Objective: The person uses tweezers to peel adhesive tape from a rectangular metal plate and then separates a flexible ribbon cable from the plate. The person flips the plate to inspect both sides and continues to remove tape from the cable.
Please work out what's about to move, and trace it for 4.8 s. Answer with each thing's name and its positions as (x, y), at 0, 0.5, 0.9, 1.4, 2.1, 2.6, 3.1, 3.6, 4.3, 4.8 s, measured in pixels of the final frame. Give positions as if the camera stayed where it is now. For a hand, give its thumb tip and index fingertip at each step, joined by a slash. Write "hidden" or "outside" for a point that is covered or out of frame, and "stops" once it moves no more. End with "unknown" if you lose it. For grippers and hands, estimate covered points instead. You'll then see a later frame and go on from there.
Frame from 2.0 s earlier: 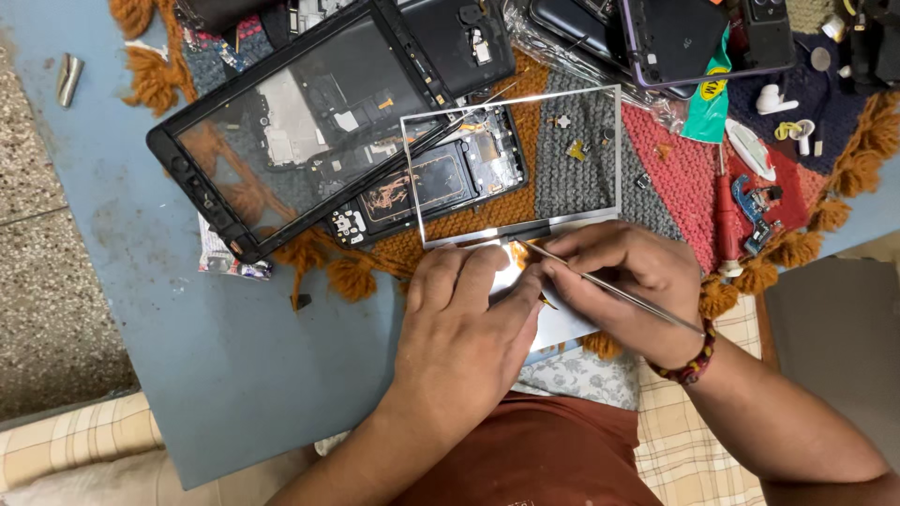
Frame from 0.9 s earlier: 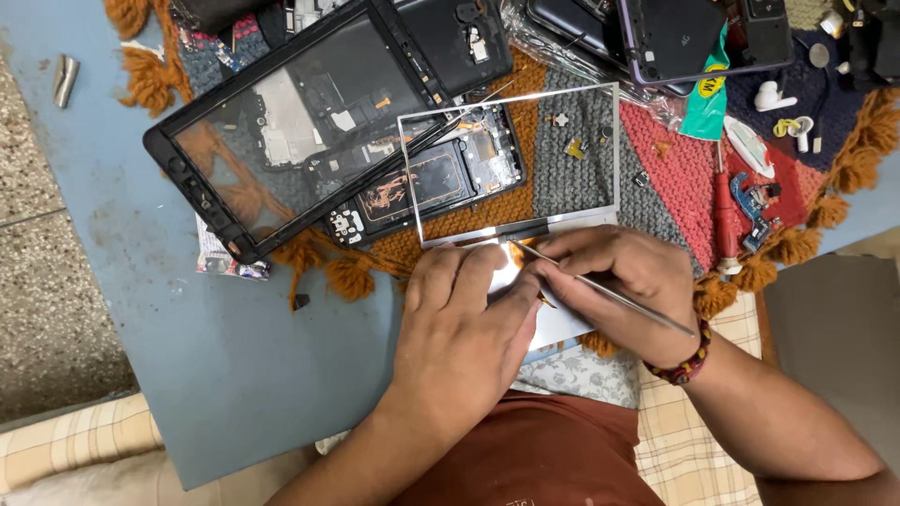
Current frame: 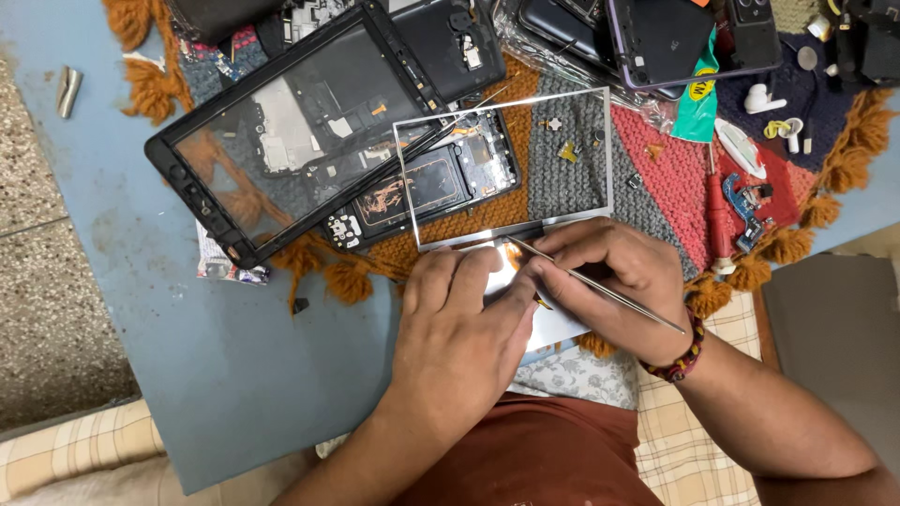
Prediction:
metal tweezers: (596, 284) (601, 284) (615, 289) (616, 285) (613, 287) (606, 286) (616, 275) stops

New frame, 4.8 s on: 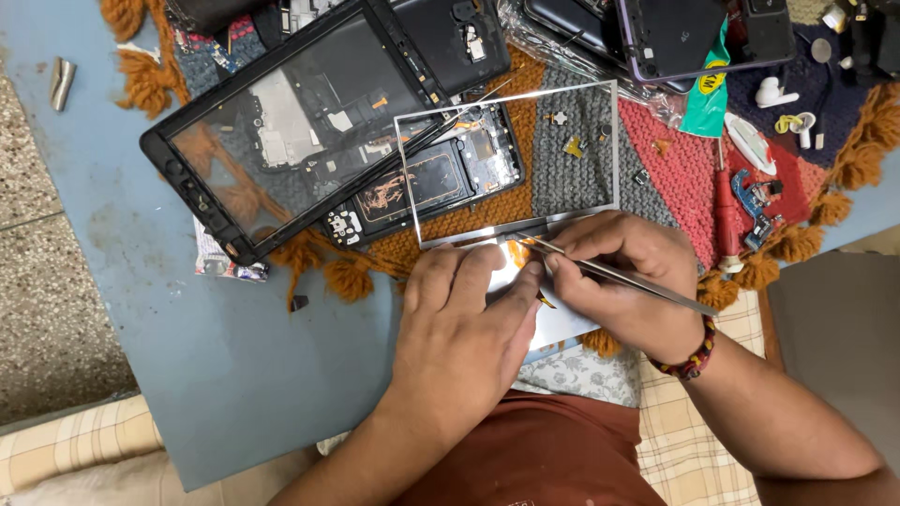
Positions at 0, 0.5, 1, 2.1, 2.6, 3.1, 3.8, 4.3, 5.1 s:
metal tweezers: (620, 277) (615, 283) (617, 286) (616, 286) (616, 286) (614, 289) (615, 287) (615, 288) (602, 302)
right hand: (554, 265)/(576, 258) (547, 270)/(571, 260) (549, 275)/(575, 265) (552, 273)/(575, 263) (549, 275)/(575, 265) (548, 274)/(571, 265) (550, 272)/(576, 265) (549, 275)/(575, 265) (541, 282)/(566, 281)

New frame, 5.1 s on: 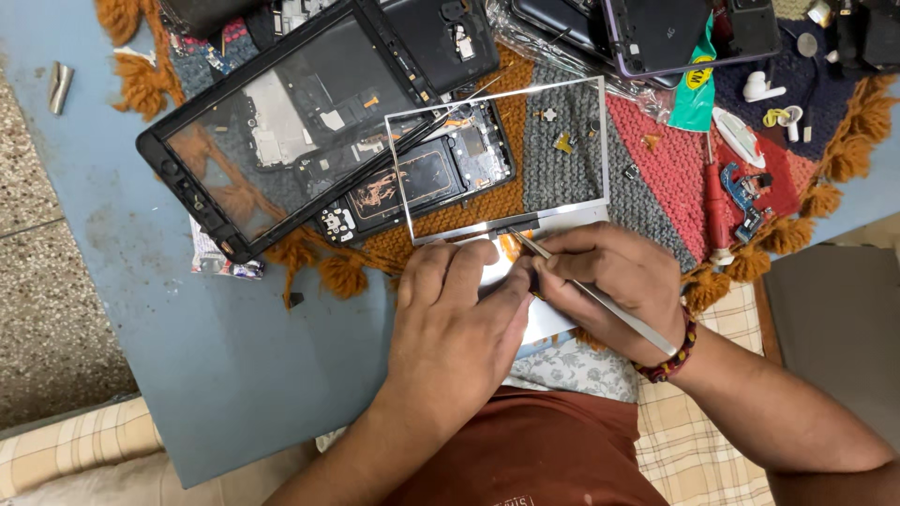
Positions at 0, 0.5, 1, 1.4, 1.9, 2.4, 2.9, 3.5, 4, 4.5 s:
metal tweezers: (596, 294) (598, 290) (594, 281) (606, 279) (612, 281) (610, 277) (609, 279) (609, 283) (597, 293) (606, 285)
right hand: (536, 275)/(560, 274) (540, 275)/(561, 268) (543, 261)/(563, 254) (544, 268)/(566, 256) (548, 263)/(572, 256) (545, 259)/(576, 257) (545, 264)/(572, 257) (546, 265)/(570, 258) (537, 271)/(564, 269) (545, 268)/(569, 262)

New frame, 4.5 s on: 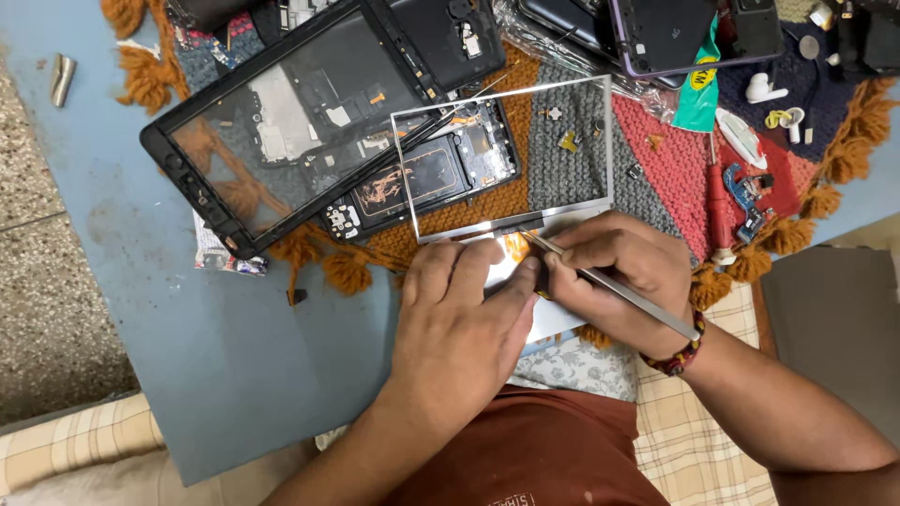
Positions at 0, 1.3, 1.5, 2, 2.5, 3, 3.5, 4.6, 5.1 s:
metal tweezers: (610, 284) (616, 283) (617, 284) (616, 281) (614, 282) (611, 283) (624, 268) (552, 303) (508, 296)
orange ribbon cable: (517, 249) (520, 249) (521, 249) (520, 249) (519, 250) (519, 249) (523, 249) (538, 294) (542, 298)
left hand: (531, 305)/(531, 263) (533, 305)/(533, 263) (532, 307)/(534, 264) (530, 306)/(533, 263) (530, 305)/(534, 265) (531, 305)/(534, 262) (531, 307)/(534, 265) (535, 308)/(528, 278) (531, 318)/(520, 282)
right hand: (549, 267)/(574, 261) (551, 259)/(578, 257) (552, 263)/(578, 259) (549, 265)/(577, 258) (549, 263)/(577, 258) (547, 264)/(574, 259) (564, 251)/(588, 249) (528, 258)/(521, 237) (517, 242)/(520, 231)

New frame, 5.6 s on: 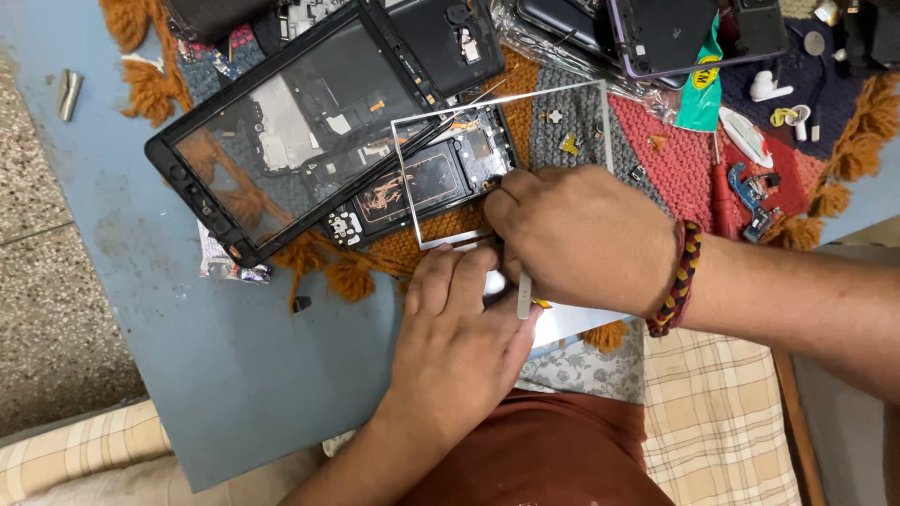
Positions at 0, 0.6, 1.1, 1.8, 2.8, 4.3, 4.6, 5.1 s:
metal tweezers: (525, 291) (524, 294) (537, 307) (540, 302) (547, 293) (558, 285) (567, 282) (574, 280)
shiny rectangular metal plate: (548, 318) (550, 318) (549, 321) (548, 323) (543, 320) (509, 277) stops
orange ribbon cable: (541, 302) (542, 302) hidden hidden hidden (519, 257) stops
right hand: (515, 261)/(519, 225) (530, 253)/(529, 245) (534, 252)/(527, 234) (528, 254)/(529, 238) (528, 243)/(529, 227) (547, 226)/(555, 216) (554, 224)/(566, 212) (559, 221)/(570, 209)

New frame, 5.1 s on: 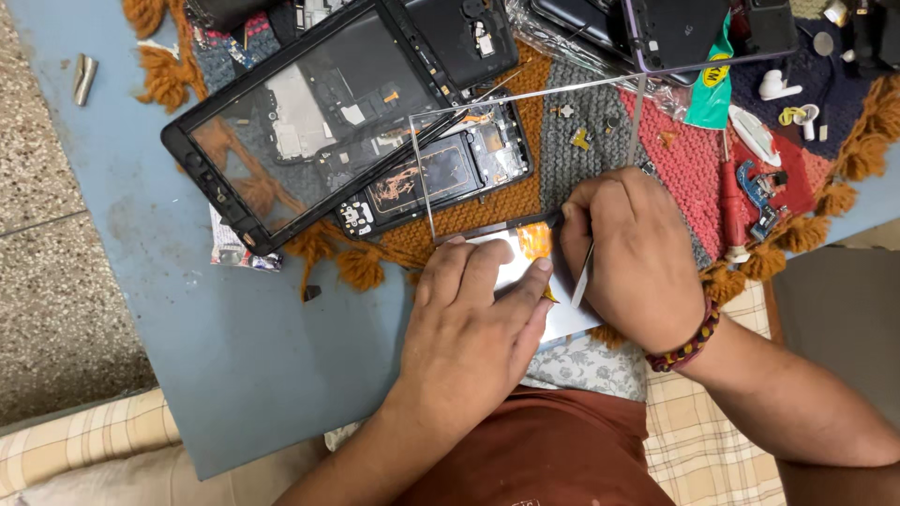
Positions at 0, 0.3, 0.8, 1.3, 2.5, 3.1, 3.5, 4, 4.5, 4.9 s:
metal tweezers: (585, 273) (586, 271) (652, 226) (667, 252) (640, 352) (671, 382) (691, 340) (657, 311) (649, 297) (695, 342)
thin rectangular metal frame: (527, 157) (531, 162) (583, 114) (590, 114) stops
shiny rectangular metal plate: (523, 270) (524, 271) (550, 281) (553, 280) (539, 277) stops
orange ribbon cable: (536, 249) (535, 249) (535, 248) (537, 248) (542, 252) (542, 252) (542, 252) (526, 178) (538, 183) (547, 241)
left hand: (545, 312)/(542, 267) (545, 313)/(542, 266) (546, 312)/(545, 269) (547, 312)/(543, 267) (561, 379)/(557, 334) (448, 323)/(458, 306) (427, 332)/(470, 302) (490, 281)/(514, 213) (498, 266)/(509, 222) (497, 294)/(518, 272)
right hand: (571, 214)/(583, 201) (575, 212)/(588, 199) (610, 181)/(624, 171) (639, 195)/(662, 185) (574, 347)/(593, 330) (631, 385)/(615, 354) (702, 333)/(674, 312) (608, 300)/(635, 294) (611, 287)/(630, 283) (661, 311)/(654, 310)

